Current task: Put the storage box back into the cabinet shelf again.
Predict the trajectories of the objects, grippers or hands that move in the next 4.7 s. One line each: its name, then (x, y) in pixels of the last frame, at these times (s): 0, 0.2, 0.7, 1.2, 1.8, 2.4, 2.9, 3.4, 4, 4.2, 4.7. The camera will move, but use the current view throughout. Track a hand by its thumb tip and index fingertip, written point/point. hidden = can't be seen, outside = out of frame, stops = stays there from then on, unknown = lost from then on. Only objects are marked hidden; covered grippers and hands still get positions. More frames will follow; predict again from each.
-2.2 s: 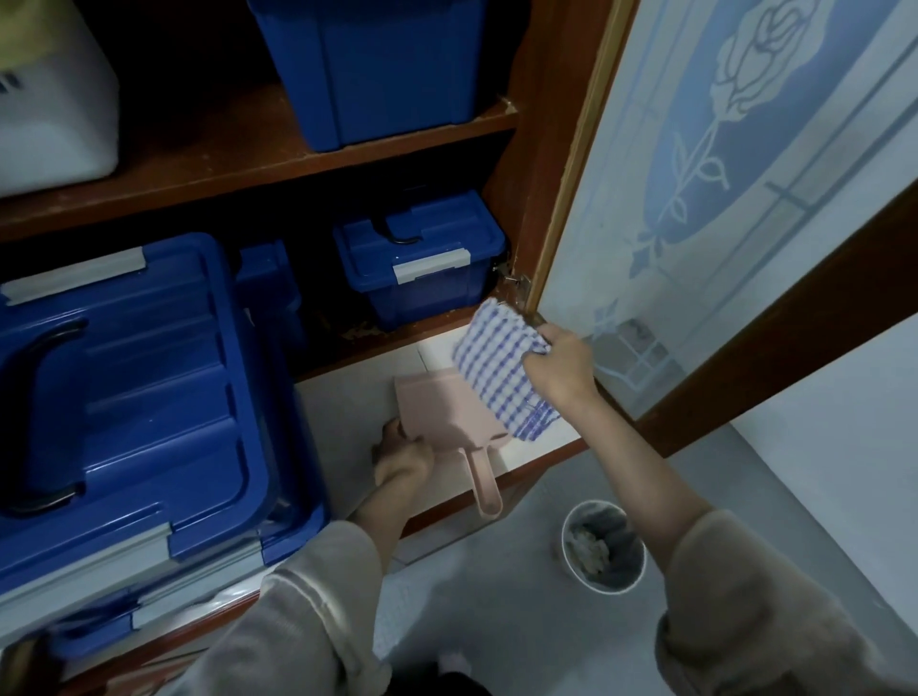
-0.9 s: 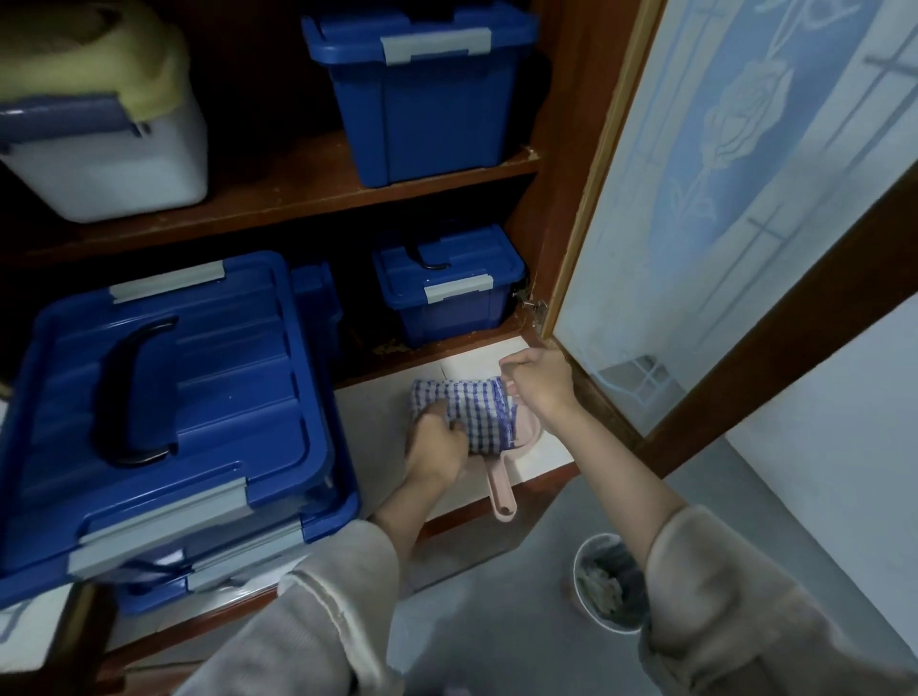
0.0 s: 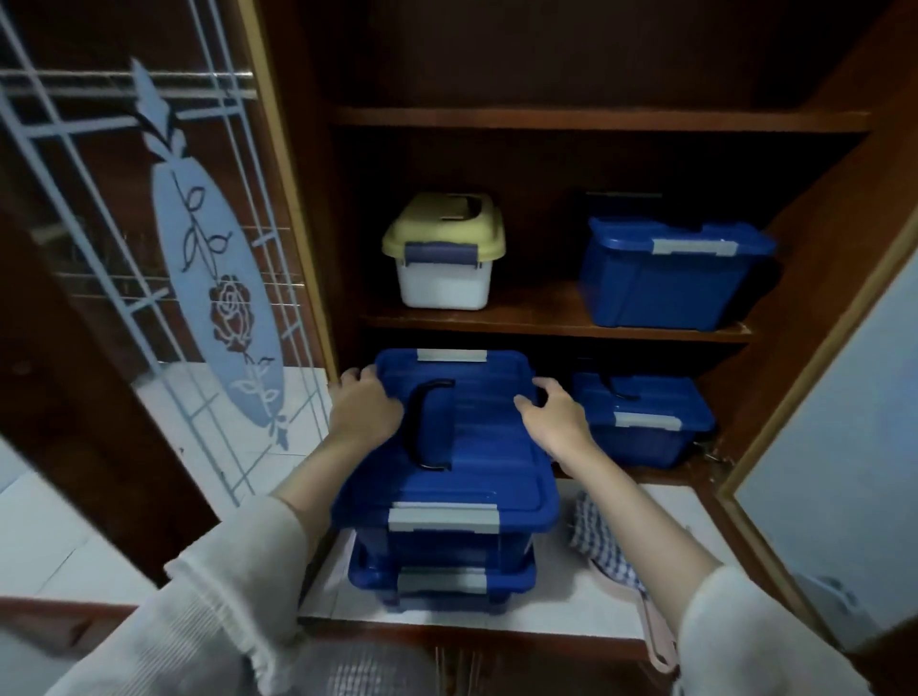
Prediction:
blue storage box with black handle: (449, 452) (447, 451) (447, 444) (473, 306) (499, 91) (509, 42) (592, 46) (744, 42) (752, 49) (753, 50) (769, 49)
left hand: (388, 393)/(368, 369) (373, 398)/(355, 380) (376, 376)/(366, 363) (355, 186)/(355, 173) outside outside (557, 10)/outside (726, 11)/outside (733, 14)/outside (736, 18)/outside (577, 173)/(582, 172)
right hand: (518, 389)/(533, 375) (523, 395)/(535, 378) (530, 392)/(539, 379) (605, 227)/(587, 224) outside outside outside (795, 75)/outside (796, 99)/outside (800, 108)/outside (657, 223)/(651, 207)

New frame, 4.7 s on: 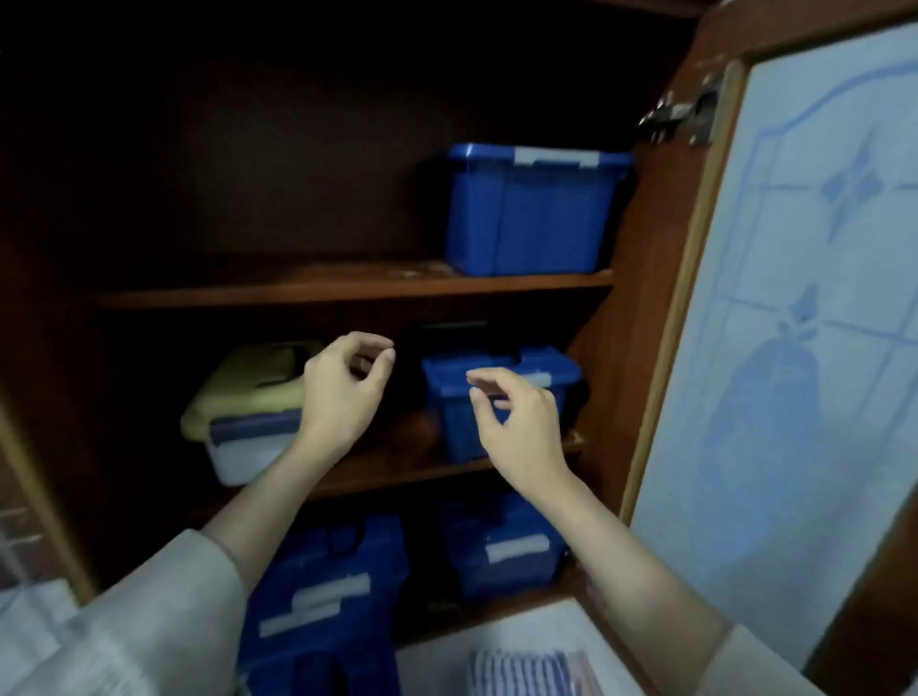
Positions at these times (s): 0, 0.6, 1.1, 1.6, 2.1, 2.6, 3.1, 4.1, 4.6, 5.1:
blue storage box with black handle: (318, 663) (318, 663) outside outside (288, 535) (261, 273) (254, 225) (250, 211) (263, 212) (262, 228)
left hand: (388, 348)/(393, 347) outside/(208, 677) outside (173, 638)/(160, 589) (124, 452)/(129, 403) (83, 179)/(100, 211) (182, 203)/(80, 124) (229, 232)/(143, 108) (236, 228)/(159, 117) (226, 245)/(161, 159)
right hand: (472, 390)/(465, 373) (361, 649)/(355, 641) (396, 671)/(400, 630) (408, 548)/(412, 517) (418, 379)/(417, 368) (396, 174)/(404, 205) (379, 132)/(377, 146) (292, 229)/(342, 117) (308, 230)/(344, 131) (331, 308)/(352, 253)

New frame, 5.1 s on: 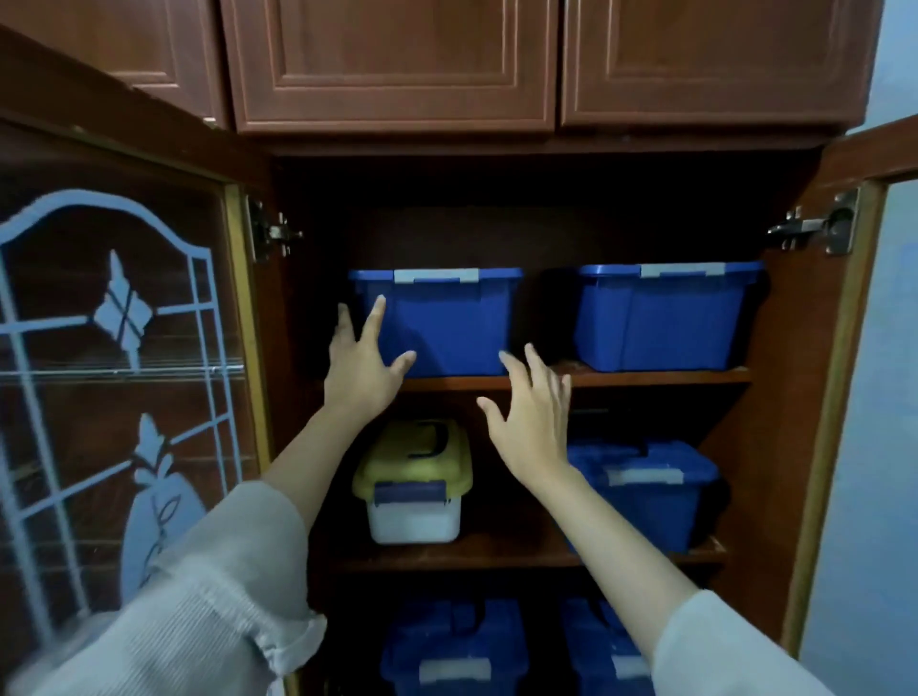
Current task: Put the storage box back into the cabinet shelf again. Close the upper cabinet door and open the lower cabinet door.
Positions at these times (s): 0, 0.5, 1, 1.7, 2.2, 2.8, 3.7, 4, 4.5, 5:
wood-framed glass door with rose pattern: (158, 495) (158, 495) (142, 515) (237, 497) (359, 462) (395, 419) (406, 478) stops
left hand: (412, 349)/(379, 292) (228, 531)/(253, 520) outside outside/(73, 572) (471, 511)/(480, 435) (513, 431)/(516, 367) (579, 671)/(574, 628) outside outside outside
right hand: (482, 398)/(500, 353) (210, 692)/(225, 635) outside outside outside/(507, 614) (529, 595)/(532, 508) (645, 677)/(634, 657) outside outside outside

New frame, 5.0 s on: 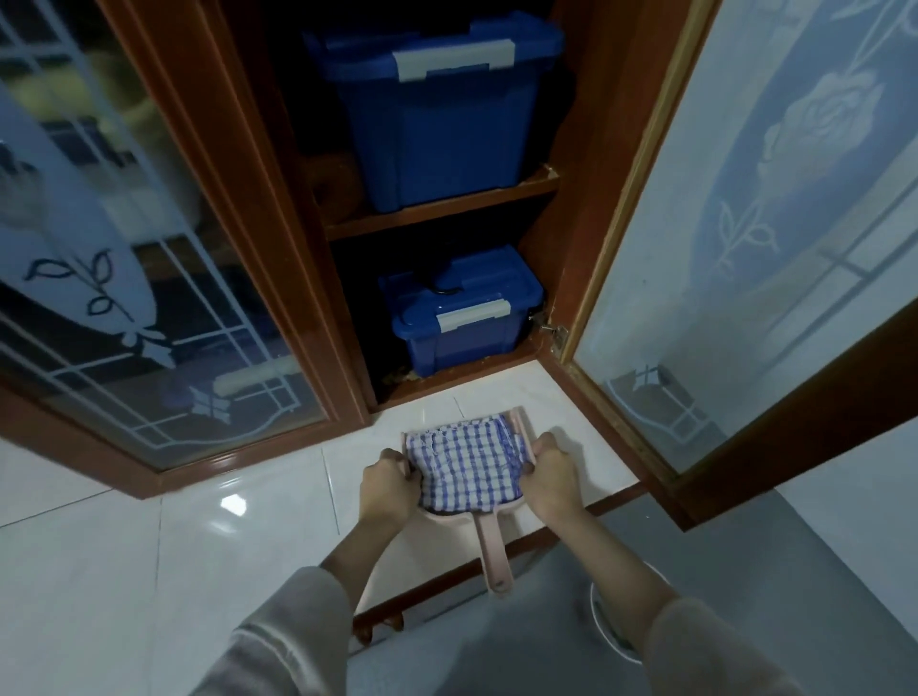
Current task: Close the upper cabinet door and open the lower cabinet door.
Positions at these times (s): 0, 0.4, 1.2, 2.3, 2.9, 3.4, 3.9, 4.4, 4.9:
blue and white checkered cloth: (465, 464) (337, 498) (279, 510) stops
pink dustpan: (479, 504) (331, 550) (309, 484) stops
wood-framed glass door with rose pattern: (810, 129) (810, 129) (810, 129) outside outside outside outside outside outside
left hand: (412, 467)/(399, 461) (269, 508)/(256, 507) (206, 507)/(208, 495) unknown
right hand: (527, 464)/(533, 454) (397, 483)/(398, 476) (347, 472)/(350, 470) outside outside (568, 316)/(764, 145) (332, 253)/(444, 108) (308, 202)/(327, 16) (328, 231)/(325, 67)

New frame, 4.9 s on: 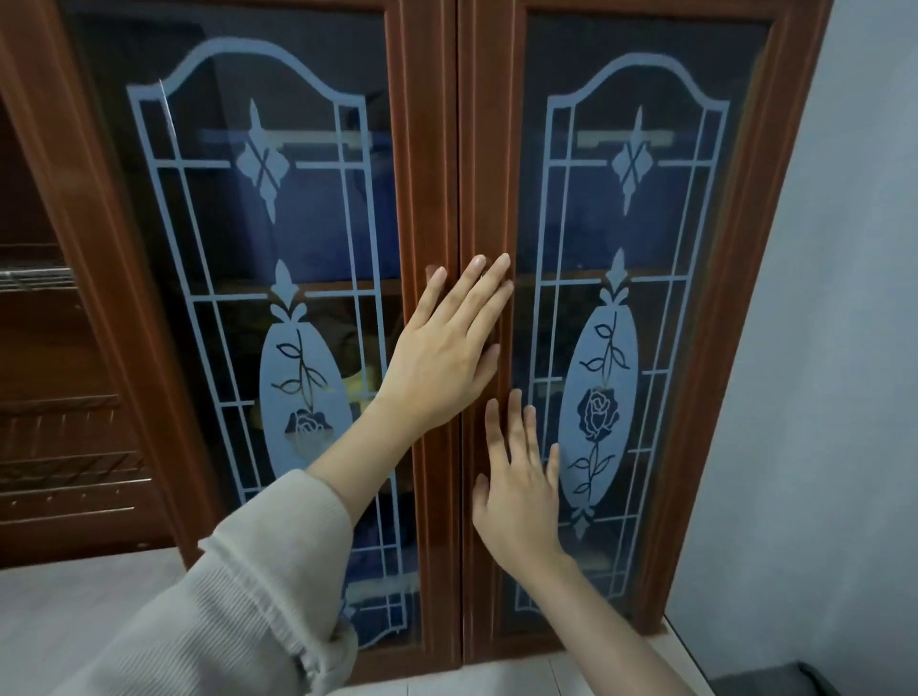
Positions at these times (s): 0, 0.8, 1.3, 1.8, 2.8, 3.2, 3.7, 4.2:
wood-framed glass door with rose pattern: (610, 323) (591, 437) stops
left hand: (494, 335)/(505, 272) (442, 433)/(448, 383) (447, 432)/(447, 384) (443, 444)/(448, 398) outside outside outside outside
right hand: (475, 486)/(497, 397) (464, 495)/(476, 460) (467, 496)/(475, 464) (466, 499)/(477, 465) outside outside outside outside

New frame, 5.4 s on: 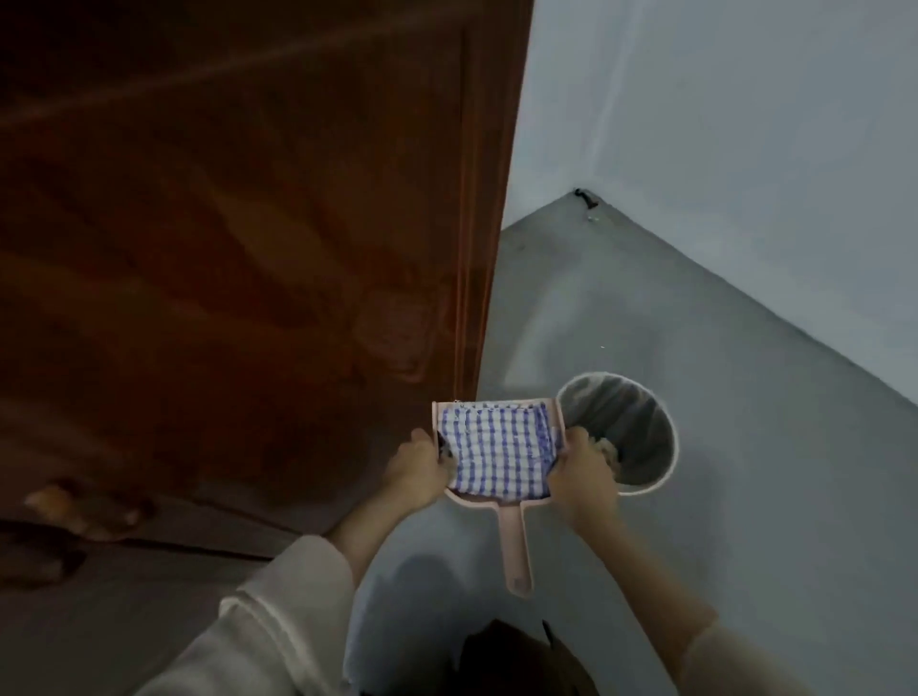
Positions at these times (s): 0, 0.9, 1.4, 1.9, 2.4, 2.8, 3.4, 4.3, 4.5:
blue and white checkered cloth: (496, 449) (446, 518) (447, 530) (437, 539) stops
pink dustpan: (503, 491) (454, 548) (455, 558) stops
solid brown wooden cabinet door: (273, 273) (273, 273) (273, 273) (273, 273) (273, 273) (309, 418) (307, 422) (331, 468) (353, 545)
left hand: (448, 449)/(428, 448) (410, 533)/(406, 537) (417, 554)/(417, 555) (388, 522)/(386, 511) (262, 562)/(224, 533) (240, 571)/(173, 546) (257, 566)/(191, 546) (225, 597)/(193, 570) (278, 636)/(264, 670)
right hand: (569, 454)/(567, 445) (491, 511)/(490, 500) (483, 529)/(490, 507) (424, 493)/(427, 499) (187, 535)/(183, 516) (72, 525)/(82, 491) (81, 525)/(112, 543) (131, 613)/(158, 610) (183, 695)/(230, 681)

